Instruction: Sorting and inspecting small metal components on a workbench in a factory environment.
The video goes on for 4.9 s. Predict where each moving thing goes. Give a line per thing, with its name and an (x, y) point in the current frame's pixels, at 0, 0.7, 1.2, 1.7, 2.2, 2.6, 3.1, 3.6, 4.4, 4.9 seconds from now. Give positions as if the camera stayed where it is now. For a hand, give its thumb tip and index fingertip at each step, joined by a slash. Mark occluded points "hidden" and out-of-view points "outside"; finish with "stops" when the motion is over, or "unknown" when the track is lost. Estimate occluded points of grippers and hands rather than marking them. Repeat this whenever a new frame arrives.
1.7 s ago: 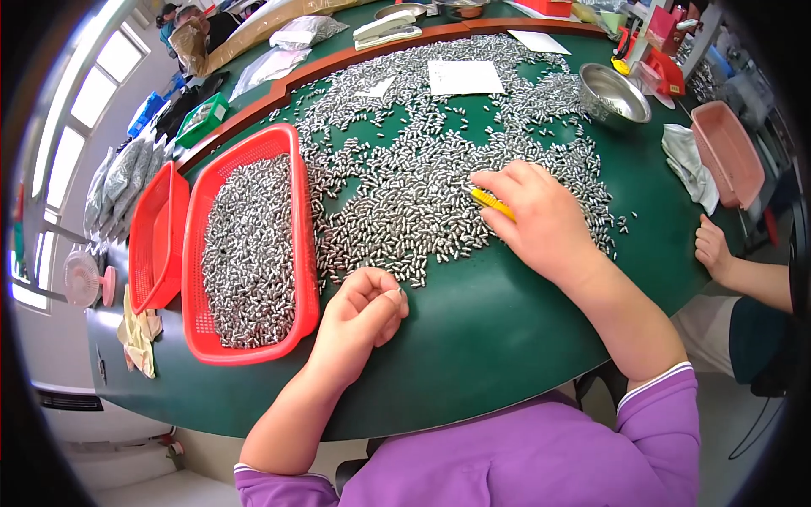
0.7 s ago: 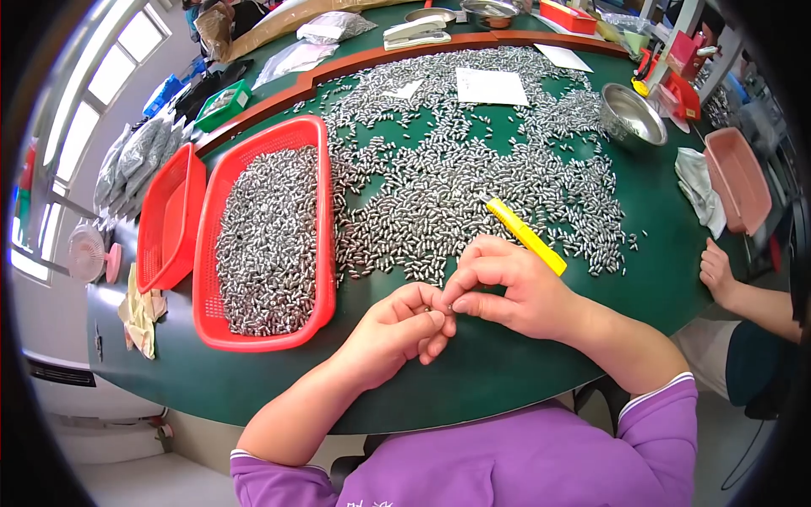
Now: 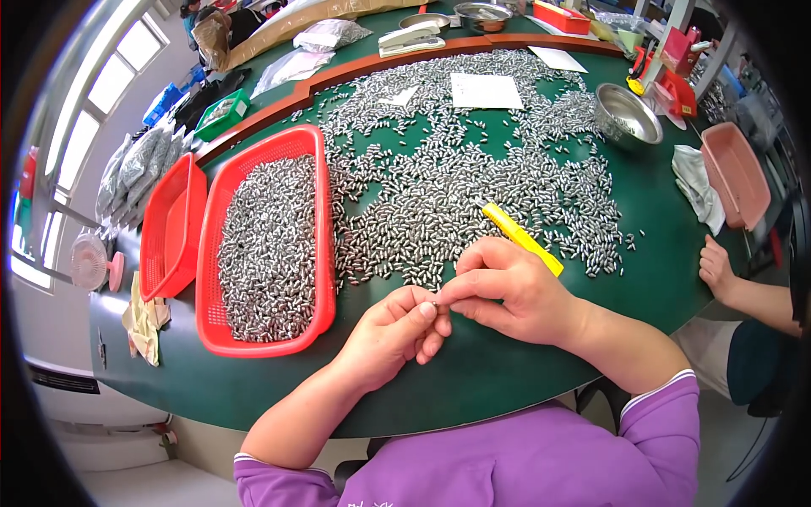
small silver metal pieces: (435, 304) hidden hidden hidden hidden hidden (437, 301) (429, 294) (419, 298) (423, 305)
left hand: (425, 301)/(440, 307) (425, 306)/(434, 293) (432, 309)/(440, 302) (433, 310)/(439, 304) (441, 314)/(446, 311) (442, 317)/(446, 315) (429, 304)/(440, 308) (421, 293)/(438, 299) (422, 299)/(440, 268) (423, 308)/(439, 270)
right hand: (458, 309)/(443, 299) (484, 269)/(483, 261) (476, 272)/(477, 260) (483, 275)/(485, 266) (464, 303)/(462, 294) (453, 317)/(445, 309) (458, 306)/(449, 294) (461, 292)/(454, 281) (482, 275)/(482, 269) (454, 328)/(448, 318)

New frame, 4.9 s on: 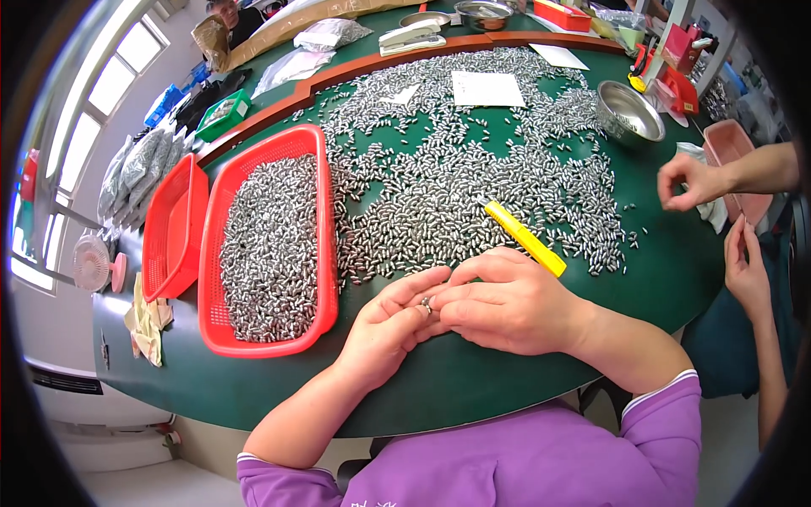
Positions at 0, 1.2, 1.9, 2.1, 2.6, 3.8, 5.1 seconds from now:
left hand: (426, 307)/(442, 269) (427, 301)/(442, 263) (424, 309)/(446, 268) (425, 309)/(443, 266) (427, 312)/(440, 265) (427, 316)/(441, 257) (430, 303)/(448, 302)
right hand: (457, 327)/(451, 317) (458, 300)/(459, 290) (462, 303)/(451, 295) (458, 309)/(441, 298) (463, 304)/(457, 292) (469, 293)/(464, 282) (485, 253)/(485, 245)

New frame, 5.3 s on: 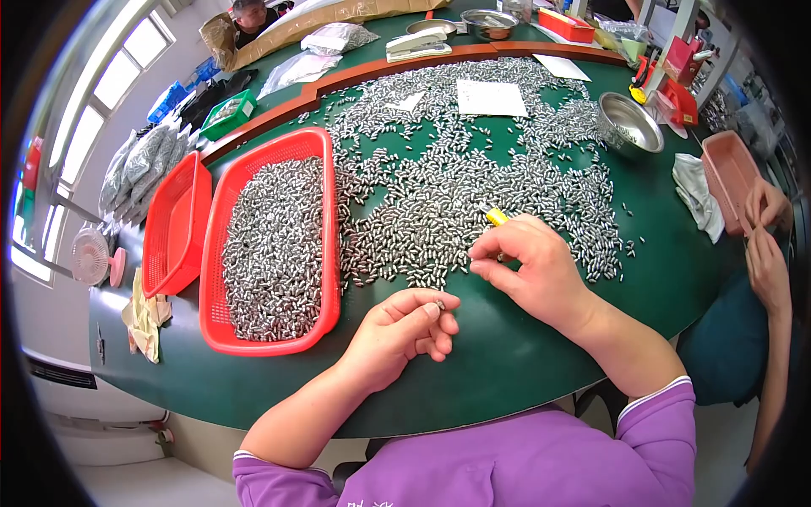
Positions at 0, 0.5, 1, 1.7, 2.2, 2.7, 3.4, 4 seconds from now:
left hand: (429, 307)/(450, 304) (438, 316)/(444, 311) (431, 312)/(445, 309) (429, 306)/(447, 310) (429, 307)/(442, 304) (443, 317)/(447, 305) (425, 305)/(434, 302) (409, 290)/(415, 280)
right hand: (479, 267)/(482, 257) (456, 323)/(454, 310) (464, 309)/(464, 291) (459, 312)/(453, 302) (469, 286)/(451, 267) (453, 320)/(423, 297) (459, 309)/(445, 299) (462, 296)/(461, 288)

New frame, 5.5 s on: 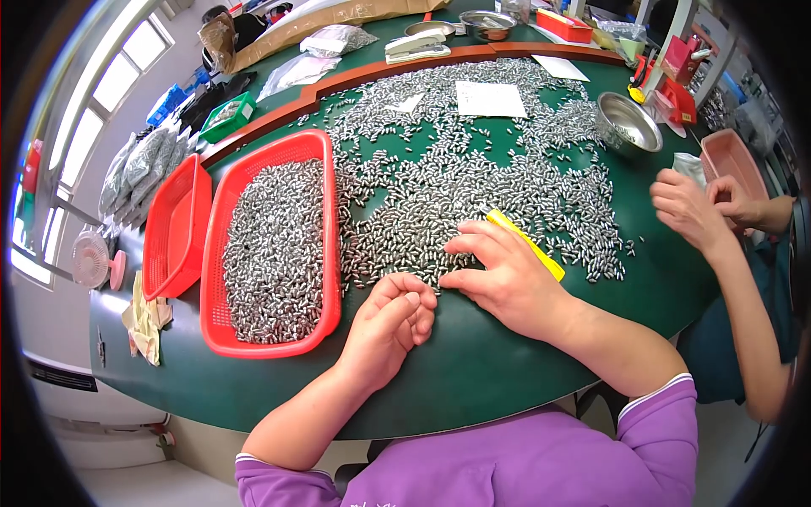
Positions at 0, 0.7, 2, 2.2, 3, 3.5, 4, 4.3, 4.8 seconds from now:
yellow utility knife: (527, 242) (527, 242) (527, 242) (527, 242) (521, 235) (485, 328) hidden hidden hidden
small silver metal pieces: hidden hidden (437, 304) (436, 303) (433, 318) (429, 322) stops
left hand: (413, 293)/(417, 284) (439, 307)/(445, 309) (430, 302)/(442, 300) (429, 302)/(440, 301) (430, 327)/(421, 317) (425, 333)/(414, 323) (420, 330)/(410, 328) stops
right hand: (465, 291)/(454, 281) (454, 314)/(457, 301) (468, 289)/(470, 280) (466, 290)/(469, 281) (517, 240)/(520, 223) (490, 348)/(467, 314) (472, 341)/(447, 311) (470, 342)/(445, 316) (470, 343)/(444, 320)

